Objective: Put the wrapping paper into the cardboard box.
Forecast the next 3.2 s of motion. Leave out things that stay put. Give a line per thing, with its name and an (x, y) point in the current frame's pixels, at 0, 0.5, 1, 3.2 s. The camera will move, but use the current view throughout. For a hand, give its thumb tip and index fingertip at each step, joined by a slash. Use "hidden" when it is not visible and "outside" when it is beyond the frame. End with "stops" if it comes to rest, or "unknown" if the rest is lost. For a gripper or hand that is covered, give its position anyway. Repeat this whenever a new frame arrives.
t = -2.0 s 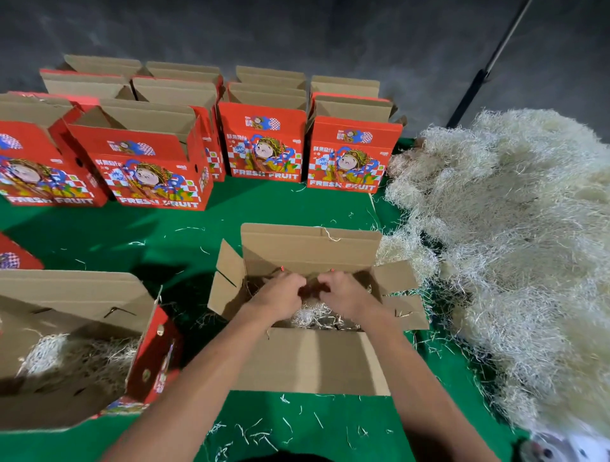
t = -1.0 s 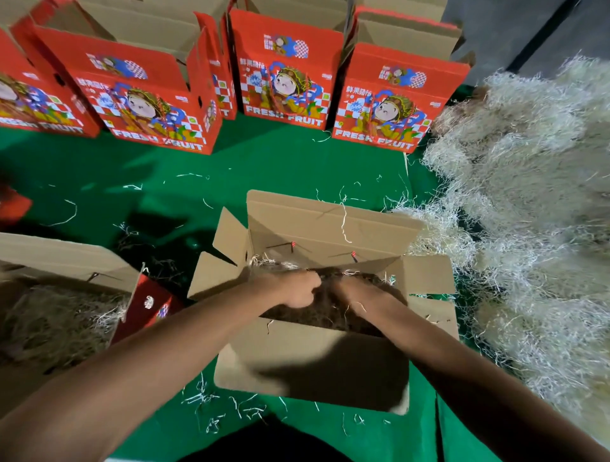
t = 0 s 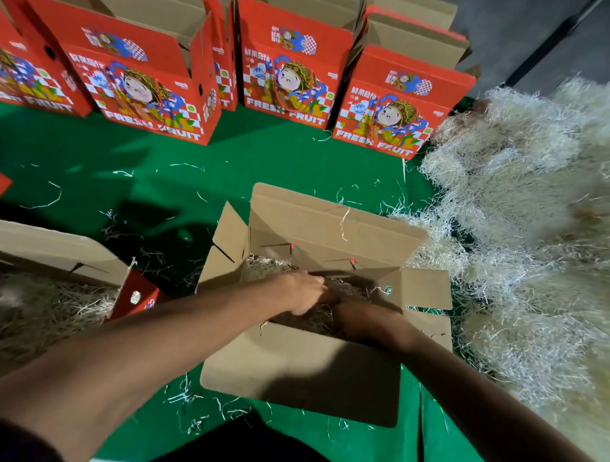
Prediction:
left hand: (299, 293)/(319, 285) (295, 292)/(321, 286) (306, 296)/(315, 291) (280, 286)/(284, 272)
right hand: (334, 326)/(328, 311) (342, 328)/(340, 325) (333, 327)/(330, 304) (324, 325)/(323, 280)

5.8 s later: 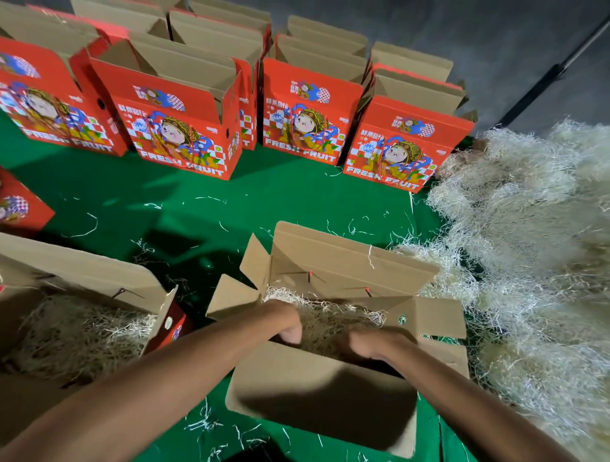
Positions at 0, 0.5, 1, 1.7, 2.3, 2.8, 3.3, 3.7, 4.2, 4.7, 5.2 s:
red fruit cardboard box: (332, 331) (332, 331) (332, 331) (332, 331) (332, 331) (332, 331) (332, 331) (332, 331) (332, 331) (339, 338) (340, 367)
clump of white shredded paper: (322, 322) (325, 324) (320, 327) (318, 328) (327, 332) (325, 328) (322, 325) (322, 331) (339, 345) (339, 345) hidden
right hand: (350, 337)/(349, 333) (333, 341)/(331, 337) (328, 348)/(320, 315) (323, 350)/(326, 348) (358, 327)/(352, 318) (356, 348)/(358, 349) (336, 349)/(340, 348) (342, 322)/(342, 326) (358, 302)/(361, 316) (314, 455)/(341, 362) (346, 378)/(337, 370)

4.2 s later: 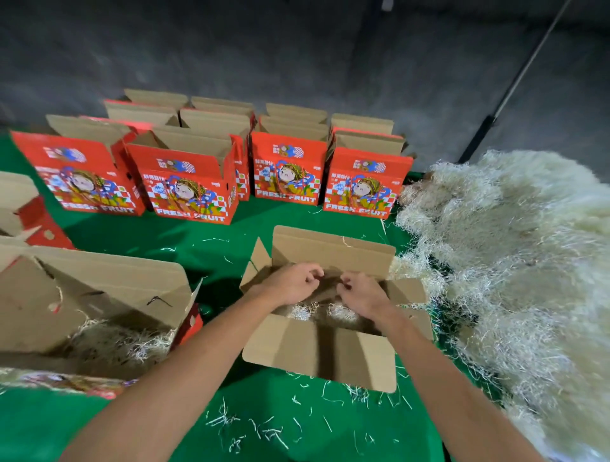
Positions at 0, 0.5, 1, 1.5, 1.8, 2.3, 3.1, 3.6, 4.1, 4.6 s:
red fruit cardboard box: (326, 305) (326, 307) (326, 318) (328, 306) (332, 302) (333, 279) (240, 254) (142, 233) (98, 237) (99, 234)
left hand: (320, 282)/(325, 279) (320, 329)/(321, 335) (303, 321)/(308, 326) (307, 311)/(304, 309) (328, 308)/(315, 300) (331, 270)/(323, 268) (215, 251)/(222, 258) (134, 240)/(144, 247) (113, 243)/(130, 251) (134, 228)/(127, 241)
right hand: (340, 288)/(343, 297) (317, 400)/(332, 334) (331, 325)/(325, 324) (377, 204)/(379, 180) (374, 257)/(384, 241) (395, 273)/(397, 270) (300, 234)/(300, 250) (208, 218)/(215, 234) (152, 232)/(163, 243) (144, 225)/(148, 241)

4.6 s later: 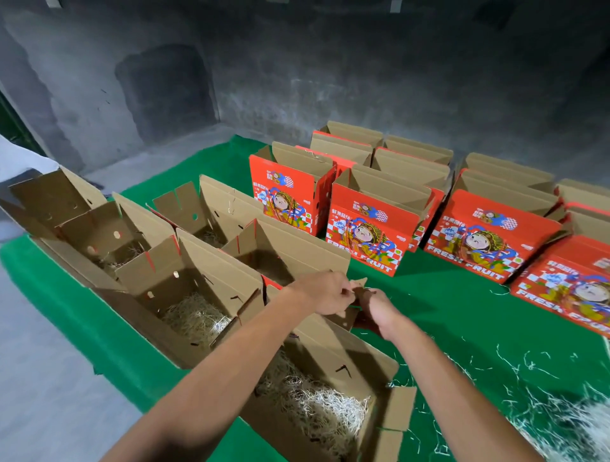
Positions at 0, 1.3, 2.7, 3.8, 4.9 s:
red fruit cardboard box: (297, 269) (311, 278) stops
red fruit cardboard box: (375, 219) (485, 318) outside stops
clump of white shredded paper: (586, 424) (586, 424) (575, 430) (521, 428) (511, 309)
left hand: (351, 294)/(341, 305) (553, 357)/(562, 361) outside outside outside
right hand: (348, 283)/(344, 297) (587, 349)/(590, 351) outside outside outside

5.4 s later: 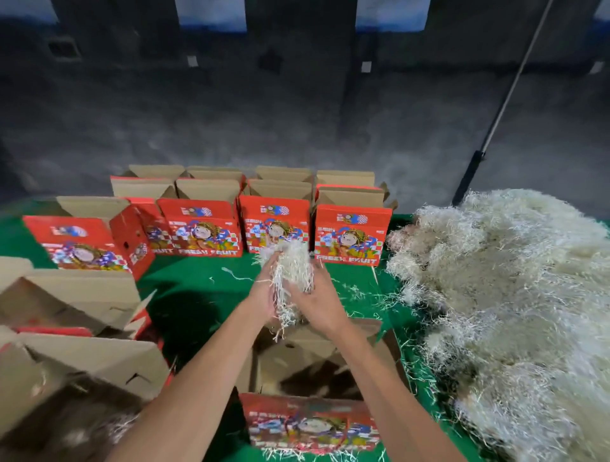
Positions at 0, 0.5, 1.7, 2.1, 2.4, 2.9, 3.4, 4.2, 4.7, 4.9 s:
clump of white shredded paper: (290, 273) (297, 335) (308, 378) (298, 373) (294, 379) (319, 406) (307, 377) (330, 367) (327, 371) (319, 366)
left hand: (279, 259)/(289, 272) (278, 310)/(290, 310) (304, 352)/(288, 344) unknown
right hand: (281, 279)/(292, 262) (315, 318)/(309, 312) (331, 257)/(323, 273) (254, 340)/(251, 372) (308, 343)/(299, 369) (327, 322)/(308, 338) (330, 350)/(321, 394) (349, 335)/(339, 347) (345, 341)/(341, 364) (352, 333)/(348, 350)

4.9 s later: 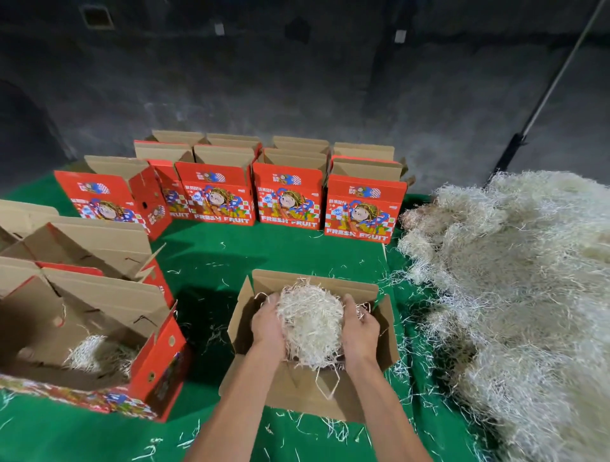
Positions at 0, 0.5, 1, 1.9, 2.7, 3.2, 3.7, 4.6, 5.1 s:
clump of white shredded paper: (311, 324) (308, 325) (312, 317) (313, 325) (314, 323) (323, 319) (321, 314) (312, 332) (310, 351)
left hand: (277, 299)/(282, 305) (287, 282)/(283, 309) (302, 283)/(308, 307) (281, 333)/(263, 315) (268, 301)/(263, 305) (304, 320)/(289, 294) (309, 297)/(299, 290) (295, 292)/(292, 312) (291, 356)/(284, 327)
right hand: (346, 296)/(341, 312) (338, 286)/(340, 303) (328, 292)/(333, 298) (340, 307)/(350, 301) (355, 310)/(370, 313) (332, 320)/(351, 294) (333, 292)/(328, 298) (344, 288)/(336, 303) (332, 354)/(335, 342)

